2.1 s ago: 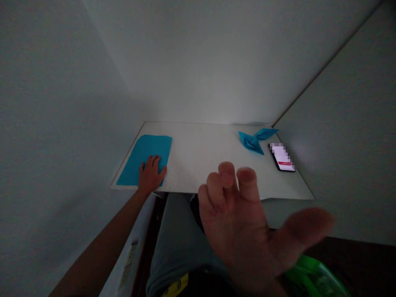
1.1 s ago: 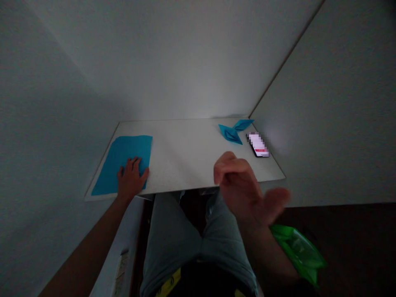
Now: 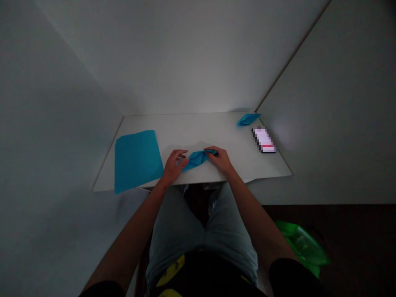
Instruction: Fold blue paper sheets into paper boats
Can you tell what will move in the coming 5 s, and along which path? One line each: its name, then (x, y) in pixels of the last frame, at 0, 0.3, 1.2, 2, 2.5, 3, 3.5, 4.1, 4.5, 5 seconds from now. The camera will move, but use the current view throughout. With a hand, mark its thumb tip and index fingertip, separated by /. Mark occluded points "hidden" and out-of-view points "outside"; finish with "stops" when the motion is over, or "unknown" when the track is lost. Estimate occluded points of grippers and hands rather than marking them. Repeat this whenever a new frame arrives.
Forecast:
blue paper boat / sheet: (197, 159) (195, 159) (205, 162) (205, 160) (209, 158) (204, 159) (200, 149) (200, 152) stops
stack of blue paper sheets: (137, 159) (135, 160) (129, 155) stops
left hand: (188, 158)/(188, 152) (176, 156)/(173, 150) (199, 158)/(200, 153) (197, 157)/(199, 152) (200, 157)/(200, 153) (199, 155)/(197, 148) (194, 151)/(190, 148) (190, 151)/(191, 146) (191, 151)/(192, 151) (195, 151)/(195, 147)
right hand: (206, 153)/(203, 150) (205, 152)/(203, 153) (203, 153)/(207, 145) (208, 148)/(210, 151) (217, 143)/(218, 147) (203, 154)/(208, 146) (204, 154)/(206, 156) (208, 153)/(209, 155) (206, 150)/(207, 148) (206, 152)/(209, 152)

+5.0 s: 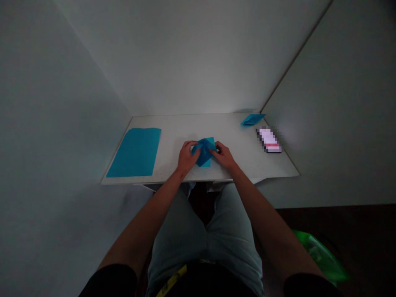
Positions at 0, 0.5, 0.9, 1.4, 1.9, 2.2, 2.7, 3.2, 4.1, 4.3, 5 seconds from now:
blue paper boat / sheet: (204, 152) (205, 152) (199, 147) (198, 148) (197, 153) (196, 158) (191, 165) (190, 165) (144, 153) (140, 155) (140, 155)
blue paper boat / sheet: (252, 120) (252, 120) (252, 120) (252, 120) (252, 120) (252, 120) (252, 120) (252, 120) (252, 120) (252, 120) (234, 120)
left hand: (198, 148)/(199, 145) (199, 140)/(198, 141) (174, 133)/(176, 135) (170, 132)/(171, 133) (189, 149)/(184, 141) (193, 162)/(196, 154) (173, 152)/(163, 146) (174, 145)/(170, 141) (155, 145)/(148, 137) stops
right hand: (209, 149)/(213, 150) (209, 149)/(211, 149) (214, 144)/(215, 140) (216, 142)/(221, 142) (215, 143)/(222, 139) (226, 139)/(229, 137) (204, 155)/(205, 149) (202, 159)/(203, 151) (205, 152)/(207, 145) (211, 147)/(211, 144) (227, 131)/(227, 130)

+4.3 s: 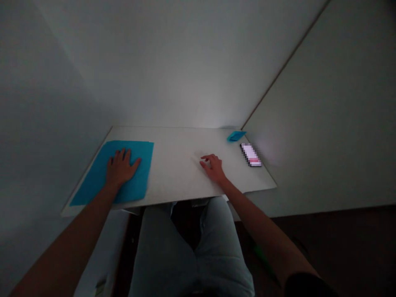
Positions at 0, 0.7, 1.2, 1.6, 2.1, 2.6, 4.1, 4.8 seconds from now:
blue paper boat / sheet: (236, 136) (222, 136) (192, 144) (193, 145) (196, 145) (195, 141) (193, 140) (194, 143)
left hand: (140, 159)/(130, 150) (140, 160)/(131, 150) (190, 142)/(188, 142) (188, 142)/(187, 143) (191, 143)/(188, 142) (188, 138)/(185, 138) (184, 136)/(187, 131) (189, 136)/(187, 134)
right hand: (202, 161)/(201, 158) (215, 146)/(215, 144) (187, 166)/(185, 159) (195, 142)/(195, 141) (202, 135)/(202, 140) (198, 137)/(202, 139) (199, 137)/(197, 141) (200, 134)/(197, 136)

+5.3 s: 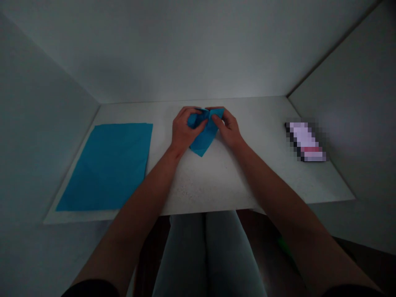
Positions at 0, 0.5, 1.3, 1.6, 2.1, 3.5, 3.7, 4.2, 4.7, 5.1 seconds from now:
blue paper boat / sheet: (204, 130) (204, 136) (200, 126) (203, 117) (203, 117) (201, 100) (179, 107) (110, 158) (113, 166) (112, 167)
left hand: (206, 120)/(202, 115) (203, 116)/(202, 115) (169, 105)/(172, 113) (165, 103)/(166, 110) (169, 101)/(167, 109) (166, 100)/(169, 111) (135, 109)/(142, 118) (100, 188)/(90, 184) (107, 200)/(70, 205) (124, 167)/(116, 157)
right hand: (213, 117)/(207, 112) (211, 117)/(208, 118) (215, 113)/(213, 110) (225, 106)/(224, 101) (230, 108)/(226, 104) (233, 108)/(233, 105) (228, 112)/(228, 109) (223, 115)/(223, 114) (222, 118)/(220, 117) (221, 119)/(219, 118)

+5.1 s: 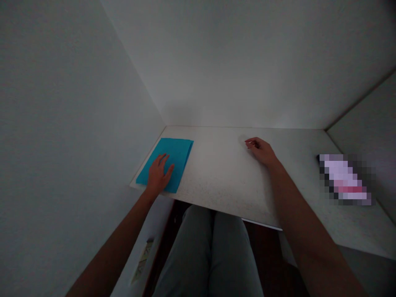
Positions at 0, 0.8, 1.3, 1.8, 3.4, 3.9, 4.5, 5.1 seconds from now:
right hand: (246, 143)/(246, 143) (245, 144)/(246, 146) (241, 145)/(243, 147) (158, 152)/(158, 144) (157, 148)/(161, 137) (243, 167)/(249, 151) (249, 168)/(255, 156) (248, 168)/(252, 158)

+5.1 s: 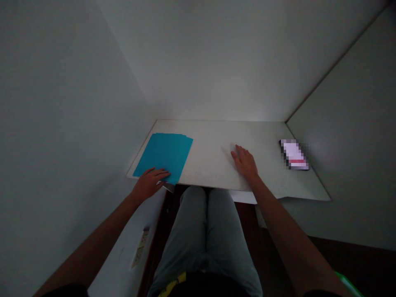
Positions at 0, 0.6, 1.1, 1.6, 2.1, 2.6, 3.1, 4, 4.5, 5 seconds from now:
blue paper boat / sheet: (164, 156) (208, 158) (221, 161) (223, 170) (222, 177) (223, 160) (223, 161) (228, 172) (227, 160) (217, 176)
left hand: (165, 181)/(170, 175) (220, 176)/(224, 175) (232, 193)/(232, 179) (199, 187)/(209, 167) (199, 180)/(210, 171) (206, 166)/(200, 152) (209, 169)/(211, 158) (211, 168)/(212, 158) (199, 159)/(201, 154) (212, 171)/(207, 159)
right hand: (232, 152)/(235, 145) (235, 160)/(230, 151) (231, 178)/(225, 166) (237, 201)/(232, 169) (241, 191)/(236, 175) (242, 171)/(247, 159) (218, 169)/(215, 156) (237, 193)/(235, 177) (241, 160)/(239, 164) (226, 180)/(222, 166)

